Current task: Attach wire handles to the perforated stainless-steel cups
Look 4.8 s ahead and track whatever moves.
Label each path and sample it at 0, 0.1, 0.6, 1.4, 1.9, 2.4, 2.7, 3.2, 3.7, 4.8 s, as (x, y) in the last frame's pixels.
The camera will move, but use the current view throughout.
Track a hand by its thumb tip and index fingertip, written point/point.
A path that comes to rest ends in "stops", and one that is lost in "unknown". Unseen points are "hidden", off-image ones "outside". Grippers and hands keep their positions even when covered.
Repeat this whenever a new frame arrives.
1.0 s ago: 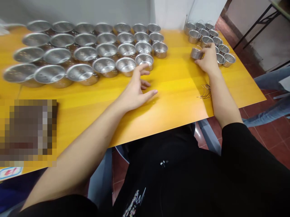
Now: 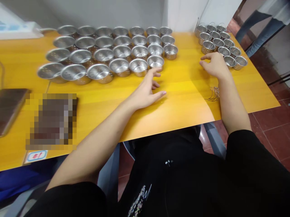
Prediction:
perforated steel cup: (170, 52) (170, 52) (170, 52) (170, 52) (170, 52) (173, 57) (170, 77) (165, 88) stops
left hand: (163, 96)/(161, 71) (164, 96)/(161, 71) (166, 95)/(166, 89) (152, 83)/(148, 66) (153, 84)/(150, 69) (160, 87)/(160, 74) (164, 92)/(160, 73) (166, 99)/(160, 72) (167, 100)/(163, 74) (166, 99)/(164, 74)
right hand: (201, 63)/(199, 60) (201, 63)/(199, 60) (199, 67)/(197, 65) (189, 72)/(187, 68) (181, 76)/(180, 59) (177, 64)/(173, 63) (175, 84)/(171, 85) (210, 72)/(211, 72) (212, 88)/(209, 86) (213, 79)/(214, 72)

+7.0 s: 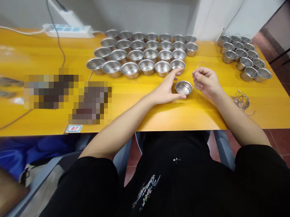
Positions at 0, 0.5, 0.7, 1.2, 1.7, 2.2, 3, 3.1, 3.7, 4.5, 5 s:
perforated steel cup: (184, 89) (178, 83) (177, 81) (177, 82) (179, 85) (180, 86) (179, 84) (179, 84) (180, 84) (162, 56) (166, 63)
curved wire handle: (198, 65) (195, 72) (194, 72) (190, 73) (186, 78) (186, 79) (186, 78) (187, 78) (186, 78) (181, 89) (181, 89)
left hand: (184, 102)/(184, 69) (182, 96)/(180, 69) (182, 94)/(179, 70) (182, 96)/(181, 72) (185, 99)/(184, 75) (186, 100)/(185, 76) (186, 100)/(185, 75) (186, 100)/(185, 74) (186, 99)/(185, 73) (163, 78)/(154, 43) (169, 78)/(162, 48)
right hand: (193, 74)/(194, 75) (189, 76)/(191, 79) (187, 76)/(189, 80) (185, 76)/(187, 81) (181, 83)/(184, 83) (180, 84)/(183, 85) (181, 85)/(183, 86) (181, 85)/(184, 85) (182, 84)/(183, 80) (181, 86)/(179, 83) (168, 106)/(154, 96)

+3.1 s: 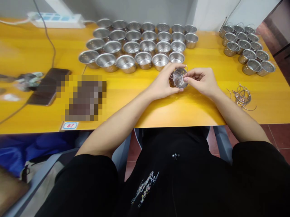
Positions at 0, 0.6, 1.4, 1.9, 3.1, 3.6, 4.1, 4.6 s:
perforated steel cup: (179, 78) (179, 78) (159, 48) (164, 55) (169, 60) stops
curved wire handle: (186, 71) (185, 72) (182, 84) stops
left hand: (186, 95)/(184, 68) (185, 94)/(184, 67) (161, 71)/(150, 32) (167, 71)/(159, 37) (174, 75)/(167, 43) (174, 77)/(170, 38) (173, 77)/(166, 39) (172, 85)/(165, 46)
right hand: (180, 80)/(183, 80) (181, 79)/(182, 74) (180, 81)/(179, 78) (167, 101)/(152, 92) (183, 90)/(177, 80) (183, 90)/(176, 78) (184, 91)/(177, 80) (188, 92)/(178, 81)

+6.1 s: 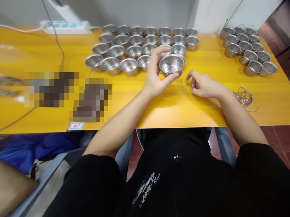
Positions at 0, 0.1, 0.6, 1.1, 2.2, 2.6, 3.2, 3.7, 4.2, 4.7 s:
perforated steel cup: (172, 65) (171, 65) (171, 65) (171, 65) (176, 72) (176, 74) (176, 73) stops
curved wire handle: (184, 86) (184, 86) (184, 86) (184, 94) (189, 85) (186, 85) (187, 80) (187, 76) (187, 74) (189, 73)
left hand: (175, 85)/(169, 50) (175, 84)/(168, 49) (174, 85)/(169, 49) (175, 85)/(170, 50) (183, 87)/(176, 53) (185, 89)/(180, 55) (186, 85)/(178, 56) (186, 84)/(178, 60) (185, 83)/(176, 58) (184, 85)/(176, 58)
right hand: (195, 93)/(186, 82) (195, 93)/(186, 82) (195, 93)/(187, 83) (193, 92)/(185, 82) (188, 89)/(188, 75) (183, 89)/(183, 77) (183, 87)/(183, 75) (183, 83)/(183, 72) (184, 83)/(185, 70) (183, 74)/(187, 66)

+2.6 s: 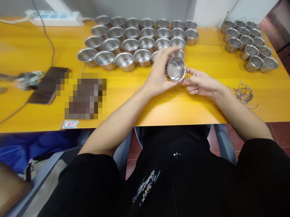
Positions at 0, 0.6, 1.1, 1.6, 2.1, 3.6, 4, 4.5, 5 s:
curved wire handle: (187, 78) (187, 73) (188, 68) (188, 65) (191, 64) (189, 67) (189, 67) (189, 68) (186, 70)
left hand: (184, 85)/(179, 49) (185, 80)/(178, 50) (186, 80)/(177, 54) (184, 79)/(175, 53) (184, 81)/(175, 52) (179, 80)/(175, 54) (178, 80)/(175, 53) (178, 80)/(175, 54) (176, 81)/(177, 57)
right hand: (182, 86)/(183, 73) (182, 83)/(183, 70) (182, 79)/(183, 67) (183, 79)/(185, 66) (182, 69)/(186, 61) (186, 77)/(187, 64) (187, 78)/(187, 64) (186, 78)/(187, 64) (185, 79)/(182, 71)

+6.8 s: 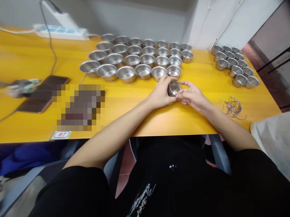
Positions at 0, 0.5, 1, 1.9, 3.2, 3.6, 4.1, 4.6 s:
perforated steel cup: (174, 89) (175, 90) (176, 93) (176, 93) (175, 95) (176, 95) (176, 94) (175, 92)
curved wire handle: (174, 89) (173, 89) (173, 91) (173, 90) (174, 93) (176, 93) (181, 96) (184, 94)
left hand: (177, 99)/(177, 80) (180, 101)/(179, 83) (181, 104)/(181, 86) (183, 107)/(181, 88) (185, 108)/(183, 92) (184, 111)/(181, 92) (179, 108)/(182, 92) (181, 105)/(183, 87)
right hand: (178, 96)/(179, 83) (178, 91)/(177, 91) (181, 90)/(173, 89) (180, 89)/(172, 89) (178, 98)/(174, 95) (180, 100)/(179, 97) (182, 103)/(183, 101) (183, 99)/(186, 96)

